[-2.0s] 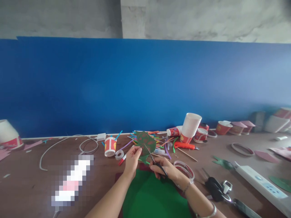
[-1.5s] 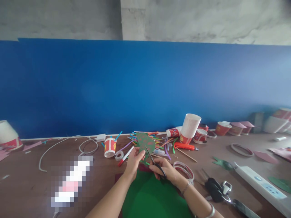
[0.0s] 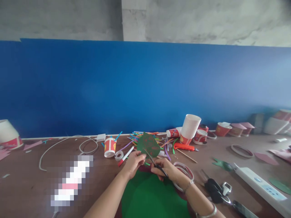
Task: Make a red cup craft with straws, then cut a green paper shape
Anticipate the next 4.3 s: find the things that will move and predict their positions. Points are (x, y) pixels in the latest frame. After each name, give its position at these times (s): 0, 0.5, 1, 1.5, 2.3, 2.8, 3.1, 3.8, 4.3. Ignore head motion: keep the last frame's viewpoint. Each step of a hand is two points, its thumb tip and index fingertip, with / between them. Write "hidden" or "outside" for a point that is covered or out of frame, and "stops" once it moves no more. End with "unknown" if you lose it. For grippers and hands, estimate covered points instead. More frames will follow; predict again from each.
black-handled scissors: (155, 165) (157, 167) (158, 168) (159, 167) (160, 156) (152, 161) stops
right hand: (151, 170)/(153, 173) (154, 174)/(156, 176) (156, 175)/(157, 177) (157, 174)/(158, 176) (153, 158)/(154, 159) (144, 165)/(146, 167) (144, 166)/(147, 167) stops

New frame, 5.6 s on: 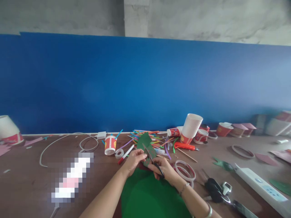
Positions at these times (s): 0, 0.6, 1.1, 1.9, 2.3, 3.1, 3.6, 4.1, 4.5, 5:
black-handled scissors: (153, 162) (158, 158) (157, 157) (153, 161) stops
left hand: (147, 155)/(144, 157) (151, 163)/(149, 163) (150, 154)/(148, 157) (149, 152)/(146, 156) (149, 152)/(146, 155) (149, 152)/(145, 156) (149, 153)/(145, 157) (146, 150)/(146, 154) (146, 151)/(146, 155) (148, 153)/(146, 157)
right hand: (147, 166)/(151, 170) (151, 160)/(154, 161) (150, 159)/(152, 161) (145, 165)/(147, 167) (146, 166)/(147, 167) (146, 164)/(148, 168) stops

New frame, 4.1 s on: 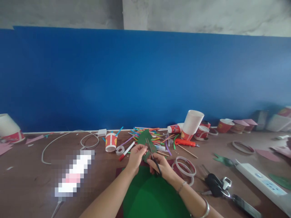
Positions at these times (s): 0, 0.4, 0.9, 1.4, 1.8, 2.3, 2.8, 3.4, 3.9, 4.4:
black-handled scissors: (153, 157) (153, 158) (153, 157) (154, 159) (153, 159) (154, 160) (154, 157) (154, 159) (158, 150) (158, 150)
green paper piece with red marks: (145, 140) (145, 140) (146, 140) (146, 142) (146, 143) (147, 143) (146, 140) (146, 143) (146, 146) (149, 148)
left hand: (147, 147)/(147, 151) (147, 147)/(147, 152) (149, 150)/(147, 153) (148, 151)/(146, 154) (148, 152)/(146, 154) (146, 153)/(144, 154) (146, 151)/(144, 151) (146, 150)/(144, 151) (142, 166)/(142, 167) (146, 157)/(144, 147)
right hand: (146, 161)/(149, 163) (147, 161)/(149, 163) (148, 161)/(150, 164) (148, 162)/(151, 165) (149, 162)/(152, 166) (149, 163)/(153, 167) (149, 161)/(150, 163) (148, 163)/(151, 165) (157, 156)/(158, 152) (159, 157)/(156, 151)

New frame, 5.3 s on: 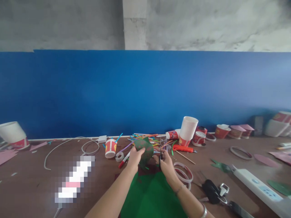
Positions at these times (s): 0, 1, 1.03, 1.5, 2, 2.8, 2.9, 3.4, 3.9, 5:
black-handled scissors: (161, 155) (151, 162) (151, 162) (151, 163) (151, 164) (152, 164) stops
green paper piece with red marks: (144, 151) (141, 147) (141, 147) (140, 146) (139, 147) (141, 149) stops
left hand: (146, 149)/(147, 146) (142, 151)/(142, 161) (142, 151)/(142, 161) (140, 148)/(146, 157) (137, 147)/(142, 156) (141, 150)/(140, 158) (142, 150)/(142, 157) (142, 151)/(141, 157) (144, 151)/(145, 156) (138, 148)/(137, 154)
right hand: (154, 156)/(156, 151) (145, 167)/(146, 169) (146, 167)/(146, 169) (149, 166)/(145, 170) (147, 168)/(146, 170) (146, 167)/(147, 170) stops

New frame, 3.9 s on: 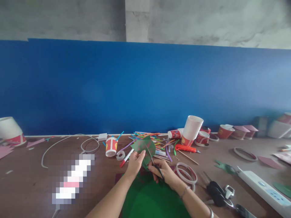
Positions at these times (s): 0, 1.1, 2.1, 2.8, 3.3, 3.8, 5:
left hand: (146, 151)/(147, 155) (139, 147)/(138, 153) (148, 154)/(143, 161) (149, 159)/(143, 164) (147, 159)/(146, 160) (139, 146)/(140, 153) (148, 152)/(146, 159)
right hand: (147, 167)/(150, 171) (149, 167)/(151, 170) (149, 168)/(152, 172) (150, 169)/(153, 173) (152, 166)/(154, 170) (154, 169)/(153, 177) (146, 164)/(149, 167)

